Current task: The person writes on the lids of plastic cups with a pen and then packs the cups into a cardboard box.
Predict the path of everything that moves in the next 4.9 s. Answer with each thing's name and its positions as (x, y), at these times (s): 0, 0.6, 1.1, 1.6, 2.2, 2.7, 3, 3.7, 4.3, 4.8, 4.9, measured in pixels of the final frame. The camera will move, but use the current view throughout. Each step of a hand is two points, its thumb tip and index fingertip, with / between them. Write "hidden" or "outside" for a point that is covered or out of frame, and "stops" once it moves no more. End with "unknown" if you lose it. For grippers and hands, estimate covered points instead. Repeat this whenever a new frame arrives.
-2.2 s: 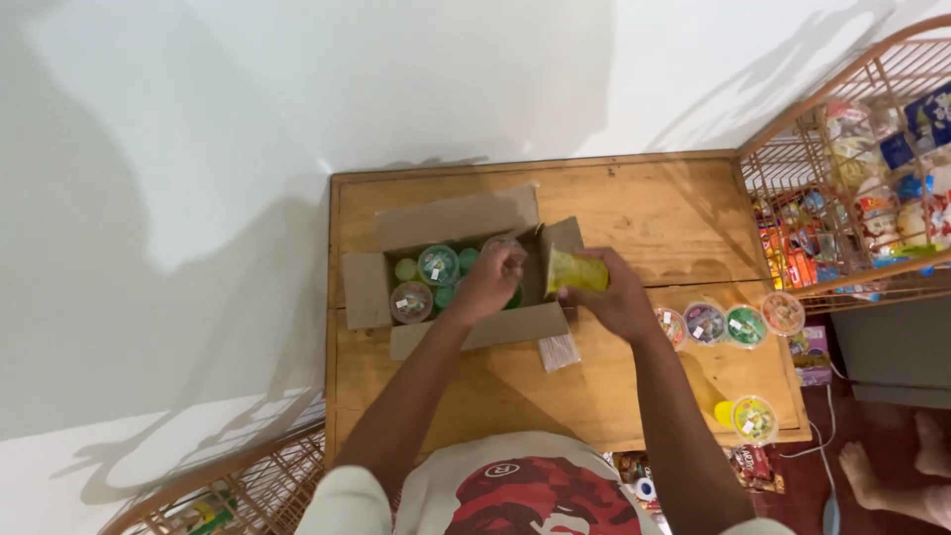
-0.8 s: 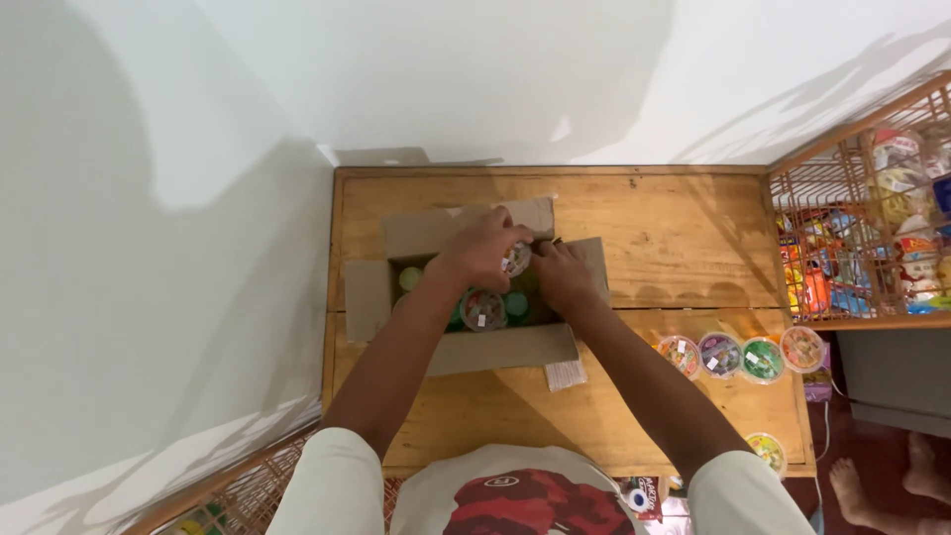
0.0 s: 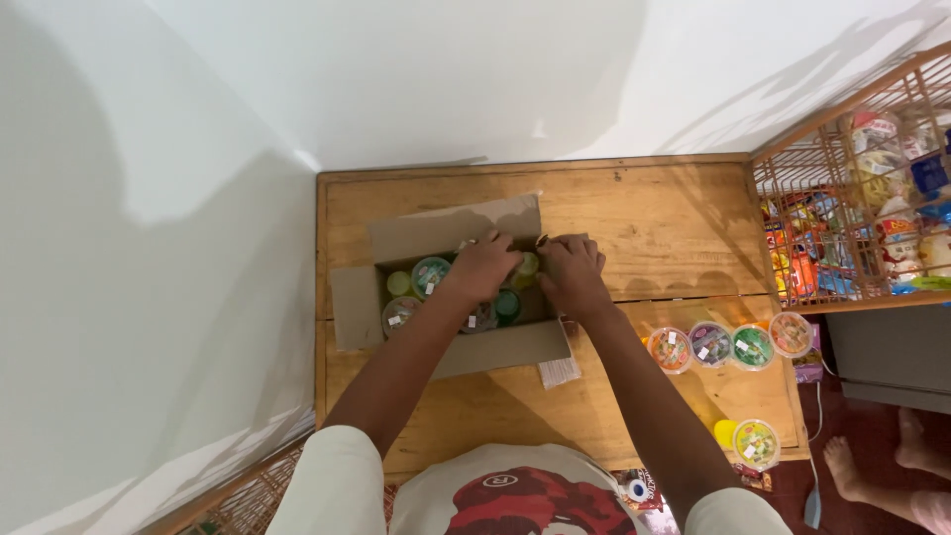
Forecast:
yellow jelly cup: (750, 441) (750, 441) (750, 441) (745, 444) (673, 418) (551, 293) (535, 298) (535, 295) (530, 289) stops
orange jelly cup: (667, 348) (667, 348) (667, 348) (667, 348) (667, 348) (667, 348) (667, 348) (667, 348) (667, 348) (659, 368) (648, 376)
left hand: (496, 278)/(514, 265) (495, 288)/(520, 254) (522, 284)/(532, 261) (701, 432)/(707, 413) (680, 421)/(667, 401) (534, 293)/(535, 294) (522, 307)/(510, 303) (526, 304)/(525, 289) (688, 412)/(711, 355) (658, 396)/(678, 358) (644, 405)/(667, 365)
right hand: (543, 279)/(541, 248) (537, 280)/(538, 267) (556, 294)/(560, 276) (766, 410)/(799, 405) (697, 425)/(691, 419) (572, 295)/(562, 299) (557, 302)/(560, 298) (552, 312)/(565, 296) (722, 386)/(773, 335) (698, 380)/(730, 332) (695, 381)/(722, 334)

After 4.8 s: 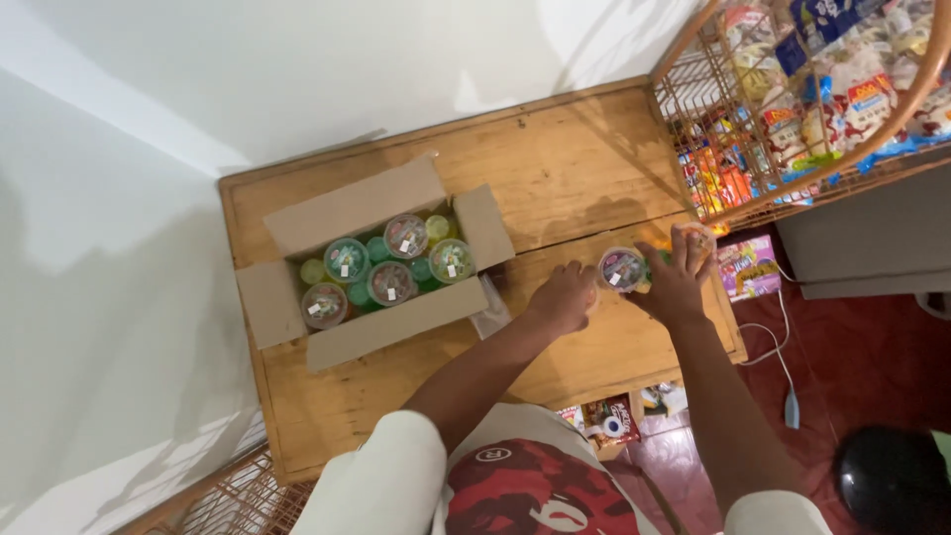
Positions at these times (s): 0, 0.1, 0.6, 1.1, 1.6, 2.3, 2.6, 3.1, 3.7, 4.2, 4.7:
orange jelly cup: (591, 294) (582, 304) (432, 291) (356, 298) (360, 309) (326, 326) (329, 325) (323, 326) (320, 319) (338, 283) (326, 278)
small clear plastic packet: (492, 317) (492, 317) (492, 317) (486, 304) (512, 258) (350, 294) (346, 299) (353, 296) hidden hidden hidden
left hand: (581, 316)/(591, 275) (568, 327)/(581, 284) (421, 303)/(411, 266) (331, 297)/(315, 261) (338, 312)/(338, 277) (301, 322)/(304, 281) (300, 324)/(309, 289) (296, 321)/(300, 289) (292, 318)/(294, 288) (288, 278)/(284, 263) (282, 290)/(282, 281)
right hand: (622, 295)/(639, 241) (619, 296)/(633, 245) (591, 310)/(611, 238) (480, 292)/(490, 267) (499, 271)/(501, 255) (349, 291)/(347, 287) (349, 299)/(345, 290) (351, 290)/(356, 280) (355, 304)/(366, 296) (328, 307)/(330, 279) (301, 287)/(291, 254)

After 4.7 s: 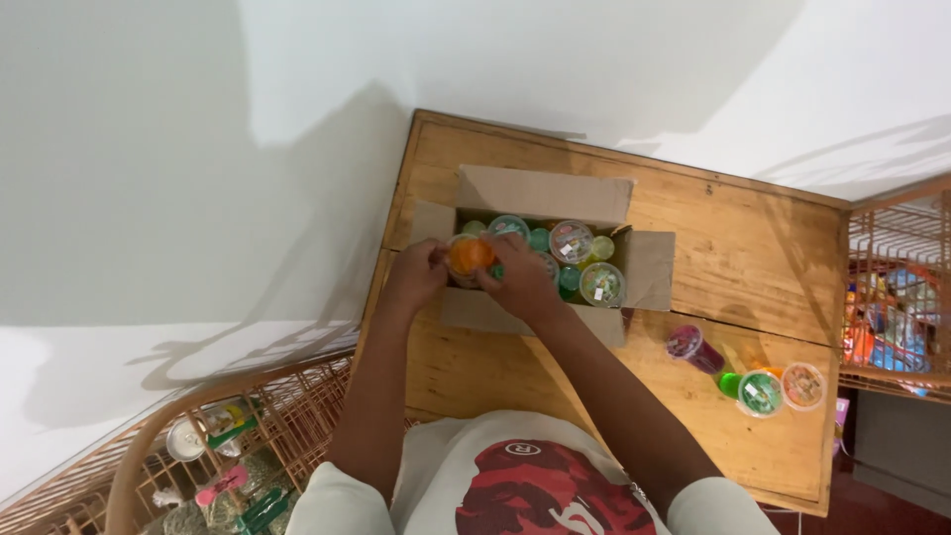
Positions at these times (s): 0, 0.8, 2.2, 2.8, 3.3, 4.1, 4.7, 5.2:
purple jelly cup: (694, 349) (694, 349) (727, 379) (531, 229) (524, 216) (510, 228) stops
green jelly cup: (753, 391) (753, 391) (745, 393) (598, 248) (573, 237) (609, 275) stops
left hand: (448, 260)/(448, 250) (457, 275)/(458, 263) (729, 408)/(739, 348) (522, 242)/(514, 203) (514, 240)/(524, 190) (501, 243)/(523, 212) (505, 239)/(522, 217) (623, 265)/(641, 214)
right hand: (478, 272)/(486, 238) (493, 294)/(495, 234) (730, 393)/(764, 399) (600, 262)/(623, 226) (574, 252)/(581, 208) (605, 290)/(624, 249) (606, 287)/(623, 246) (661, 305)/(705, 271)

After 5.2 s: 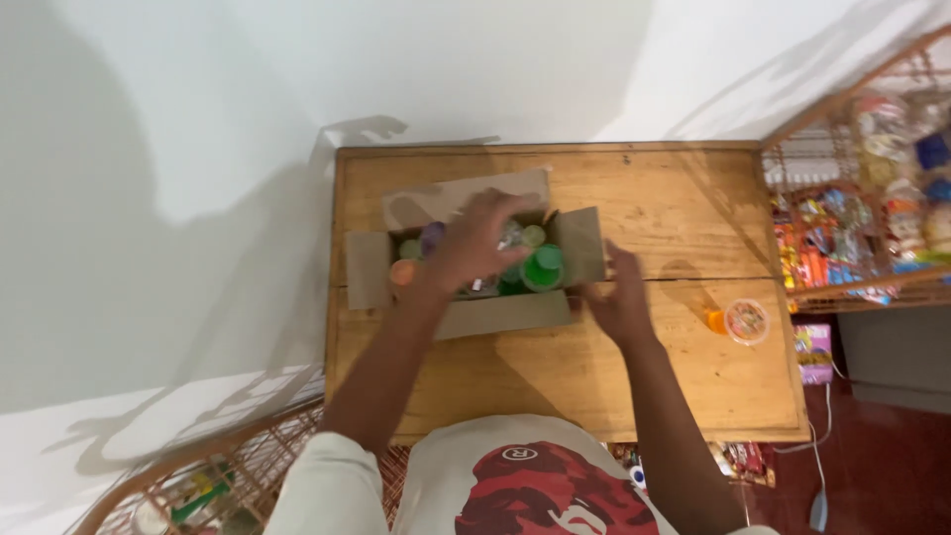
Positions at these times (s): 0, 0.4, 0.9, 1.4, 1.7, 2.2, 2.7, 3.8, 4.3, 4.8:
open cardboard box: (474, 257) (474, 257) (474, 257) (474, 257) (466, 264) (475, 264) (475, 261) (474, 262) (468, 282) (442, 297)
orange jelly cup: (740, 321) (736, 315) (685, 276) (479, 236) (461, 245) (449, 248) stops
left hand: (525, 251)/(526, 201) (700, 373)/(717, 344) (634, 324)/(638, 298) (405, 264)/(398, 228) (336, 279)/(315, 252) (373, 267)/(381, 253) (373, 267)/(377, 252) (359, 236)/(377, 234) (367, 321)/(385, 305) (425, 410)/(380, 372)
right hand: (579, 281)/(607, 239) (726, 323)/(792, 297) (665, 282)/(714, 265) (482, 238)/(479, 210) (483, 254)/(474, 224) (580, 235)/(574, 238) (524, 318)/(560, 256) (534, 283)/(542, 273) (519, 267)/(540, 238) (468, 311)/(476, 274)

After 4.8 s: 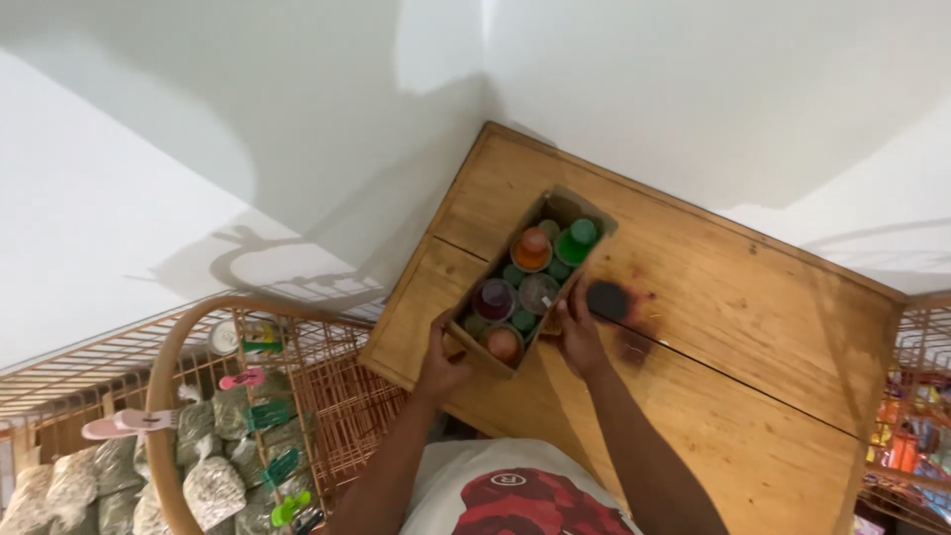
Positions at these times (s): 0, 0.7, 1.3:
open cardboard box: (532, 279) (500, 228) (493, 189)
left hand: (473, 363)/(453, 309) (489, 308)/(416, 268) (492, 276)/(421, 234)
right hand: (559, 301)/(581, 275) (528, 239)/(549, 213) (515, 190)/(535, 170)

